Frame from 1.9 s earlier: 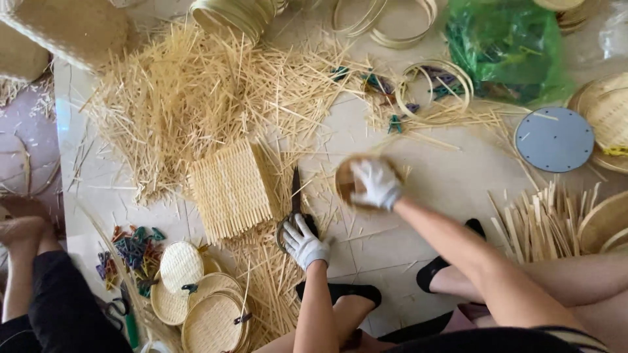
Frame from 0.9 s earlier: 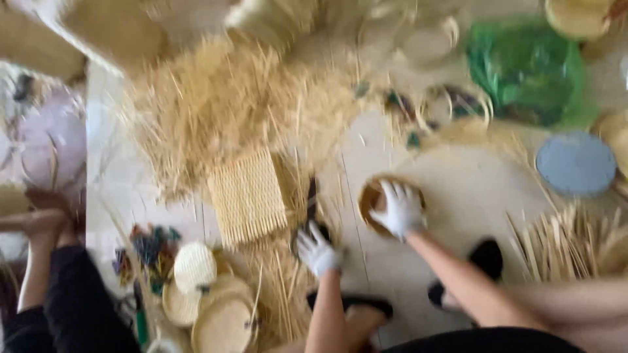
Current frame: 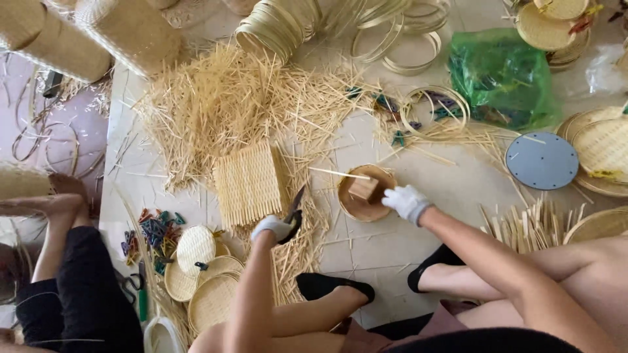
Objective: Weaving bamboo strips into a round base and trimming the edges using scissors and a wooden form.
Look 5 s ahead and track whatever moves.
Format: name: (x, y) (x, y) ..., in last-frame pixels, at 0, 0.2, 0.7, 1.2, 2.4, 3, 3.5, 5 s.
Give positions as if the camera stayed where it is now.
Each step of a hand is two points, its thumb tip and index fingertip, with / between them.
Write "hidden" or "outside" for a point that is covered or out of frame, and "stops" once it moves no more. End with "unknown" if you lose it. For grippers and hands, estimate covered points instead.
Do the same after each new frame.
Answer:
large black scissors: (293, 213) (293, 218) (338, 231) (349, 225) (357, 222) (358, 223) (358, 221) (351, 224)
round wooden form with block handle: (367, 192) (359, 188) (360, 187) (362, 184) (368, 177) stops
round woven bamboo base: hidden (346, 195) (366, 193) (368, 184) (376, 173) (375, 182) (374, 179) (380, 170)
left hand: (299, 221)/(284, 237) (295, 243)/(282, 254) (337, 242)/(324, 245) (350, 236)/(343, 230) (357, 239)/(350, 235) (356, 234)/(353, 239) (355, 234)/(353, 243) (346, 224)/(350, 242)
right hand: (393, 204)/(388, 203) (373, 200)/(372, 186) (380, 186)/(365, 177) (382, 185)/(363, 176) (377, 194)/(371, 148) (383, 192)/(376, 166) (377, 191)/(373, 156) (380, 189)/(379, 148)

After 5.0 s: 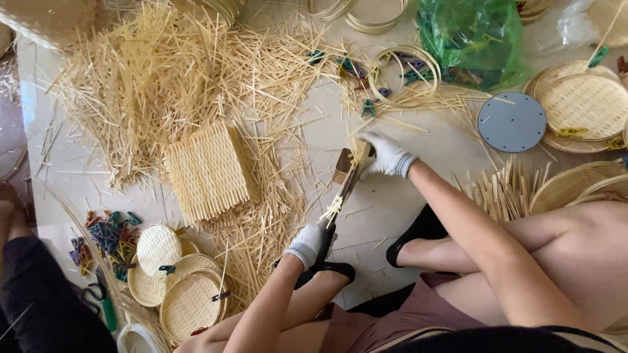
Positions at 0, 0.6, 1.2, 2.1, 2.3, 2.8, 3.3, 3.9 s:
round woven bamboo base: (359, 157) (365, 157) (360, 166) (360, 161) (353, 169) (352, 174) (357, 174) (360, 172)
left hand: (329, 216)/(334, 234) (328, 221)/(320, 215) (335, 220)/(334, 232) (332, 226)/(332, 232) (331, 218)/(334, 231) (333, 226)/(327, 222) (335, 230)/(327, 230) (330, 229)/(320, 221)
right hand: (361, 177)/(357, 133) (368, 176)/(367, 139) (362, 187)/(355, 146) (362, 177)/(351, 146) (354, 186)/(346, 145) (354, 188)/(356, 159) (366, 177)/(362, 155) (364, 178)/(361, 155)

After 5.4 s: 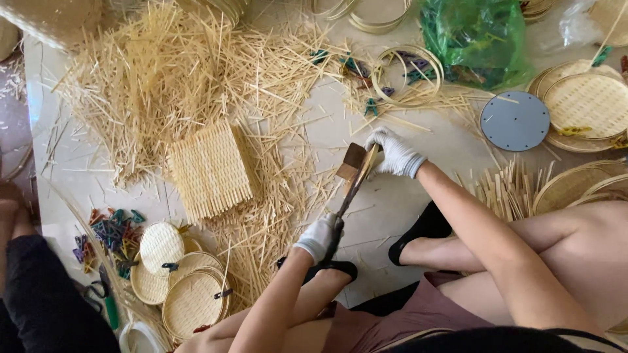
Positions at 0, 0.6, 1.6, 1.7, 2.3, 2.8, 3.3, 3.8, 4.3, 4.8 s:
large black scissors: (341, 214) (332, 214) (323, 211) (324, 213) (331, 214) (337, 213) (337, 218) (340, 214) (322, 240) (276, 211)
round wooden form with block handle: (357, 163) (356, 168) (356, 170) (356, 170) (364, 161) (356, 162) (356, 166) (356, 167) (370, 151) (402, 127)
left hand: (343, 228)/(334, 224) (335, 228)/(324, 222) (321, 220)/(317, 222) (323, 220)/(318, 222) (331, 223)/(325, 220) (336, 220)/(333, 220) (339, 233)/(334, 235) (334, 214)/(340, 226) (323, 250)/(317, 256) (285, 218)/(270, 230)
right hand: (370, 178)/(369, 148) (369, 153)/(368, 148) (368, 177)/(363, 147) (373, 175)/(368, 146) (380, 167)/(377, 149) (369, 176)/(367, 158) (364, 181)/(366, 144) (366, 182)/(367, 155) (375, 152)/(383, 131) (420, 122)/(423, 109)

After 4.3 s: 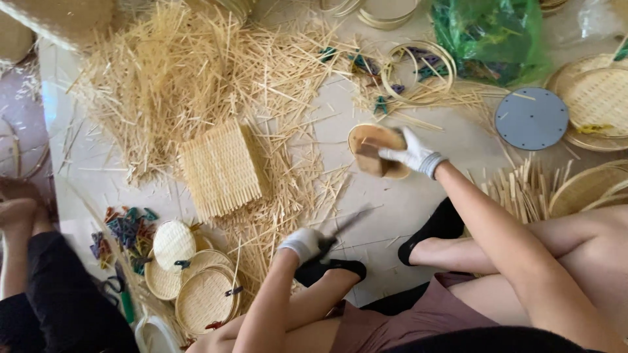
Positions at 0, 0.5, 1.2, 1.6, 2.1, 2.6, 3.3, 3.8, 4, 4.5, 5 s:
large black scissors: (330, 241) (283, 211) (299, 220) stops
round wooden form with block handle: (378, 152) (411, 128) (449, 142) (384, 153) (371, 181) (374, 184) (375, 189) (372, 179) (372, 178) (309, 141) (302, 141)
round woven bamboo base: hidden hidden hidden hidden hidden hidden hidden (377, 220) (376, 218) (370, 190) (370, 192)
left hand: (330, 252)/(324, 258) (292, 220)/(278, 231) (318, 259)/(305, 229) (318, 176)/(315, 169) (348, 161)/(351, 162) (351, 162)/(359, 171) (351, 166)/(359, 174) (385, 194)/(390, 175) (386, 195)/(390, 175) (323, 152)/(303, 124) (343, 181)/(342, 182)
right hand: (383, 152)/(391, 131) (429, 123)/(432, 109) (456, 122)/(456, 96) (392, 126)/(389, 121) (379, 156)/(380, 157) (380, 156)/(382, 163) (381, 159)/(382, 168) (381, 164)/(381, 165) (380, 163)/(379, 163) (379, 162)/(382, 160) (355, 165)/(353, 166)

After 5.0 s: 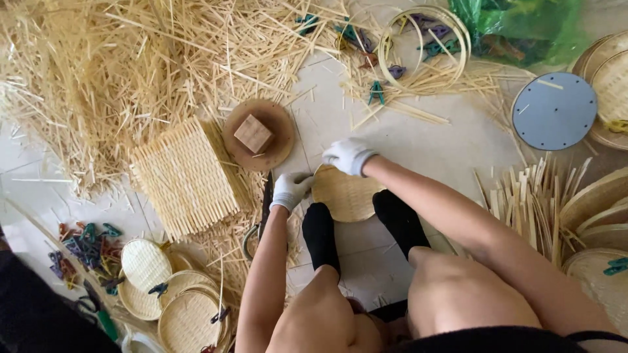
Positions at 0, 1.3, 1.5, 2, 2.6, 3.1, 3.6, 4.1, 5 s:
left hand: (314, 181)/(313, 179) (323, 175)/(323, 169) (325, 177)/(322, 171) (319, 171)/(319, 167) (322, 171)/(319, 167) (318, 174)/(318, 171) (321, 188)/(317, 181) (322, 177)/(315, 169) (317, 182)/(313, 174)
right hand: (328, 160)/(325, 160) (354, 159)/(356, 156) (344, 161)/(345, 156) (371, 174)/(374, 166) (352, 153)/(352, 152) (337, 159)/(336, 157) (362, 162)/(360, 147) (546, 267)/(559, 265) (528, 241)/(535, 236)

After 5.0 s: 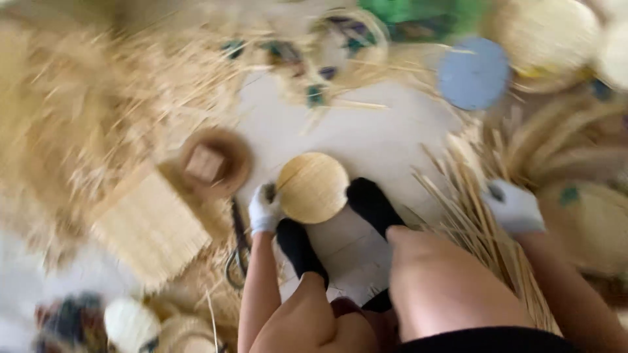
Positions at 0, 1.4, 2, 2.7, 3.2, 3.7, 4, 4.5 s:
long thin bamboo strip: hidden (296, 164) (296, 164) (297, 165) (308, 162) (308, 160) (307, 160) (307, 154)
green clothespin: (315, 95) (315, 95) (315, 95) (315, 95) (315, 95) (320, 104) (318, 140) (295, 157)
left hand: (278, 192)/(273, 185) (279, 189)/(276, 185) (285, 181)/(283, 174) (286, 181)/(284, 176) (287, 177)/(287, 170) (289, 176)/(288, 168) (287, 175)/(288, 169) (285, 175)/(284, 172)
right hand: (482, 195)/(488, 188) (305, 157)/(307, 155) (305, 160)/(304, 158) (312, 163)/(308, 159) (310, 138)/(307, 132) (317, 111)/(308, 100) (311, 150)/(311, 138) (321, 166)/(319, 150)

